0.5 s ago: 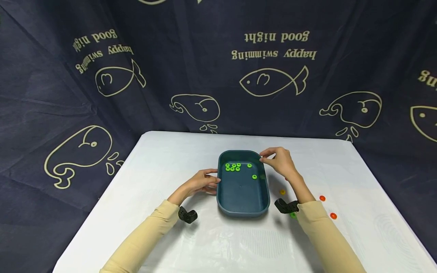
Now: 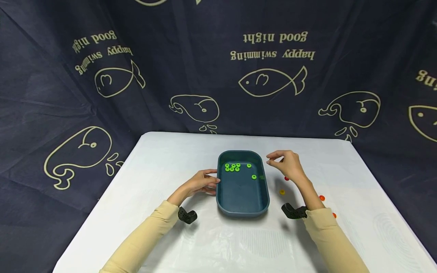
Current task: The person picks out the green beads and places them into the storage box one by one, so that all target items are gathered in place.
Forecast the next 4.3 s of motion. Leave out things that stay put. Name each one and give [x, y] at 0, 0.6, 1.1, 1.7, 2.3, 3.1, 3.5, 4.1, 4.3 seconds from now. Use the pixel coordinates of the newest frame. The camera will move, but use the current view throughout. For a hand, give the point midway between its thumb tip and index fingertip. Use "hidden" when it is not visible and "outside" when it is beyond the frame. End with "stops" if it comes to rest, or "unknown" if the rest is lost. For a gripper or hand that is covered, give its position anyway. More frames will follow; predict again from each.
green ring bead: [293, 215] [293, 215] [293, 215] [293, 215] [293, 213] [288, 193] [279, 177] [260, 162] [257, 160]
right hand: [269, 160] [281, 171] [289, 185] [292, 204] [291, 214] [287, 193] [278, 177] [260, 161] [256, 159]

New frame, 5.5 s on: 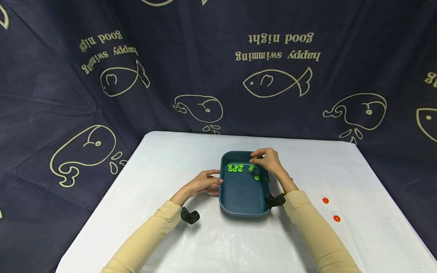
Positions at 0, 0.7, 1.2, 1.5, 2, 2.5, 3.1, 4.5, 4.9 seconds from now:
green ring bead: [291, 212] [291, 212] [291, 212] [291, 212] [291, 212] [291, 212] [291, 212] [290, 189] [279, 173]
right hand: [252, 159] [256, 157] [262, 160] [267, 164] [276, 174] [287, 187] [293, 202] [290, 190] [279, 174]

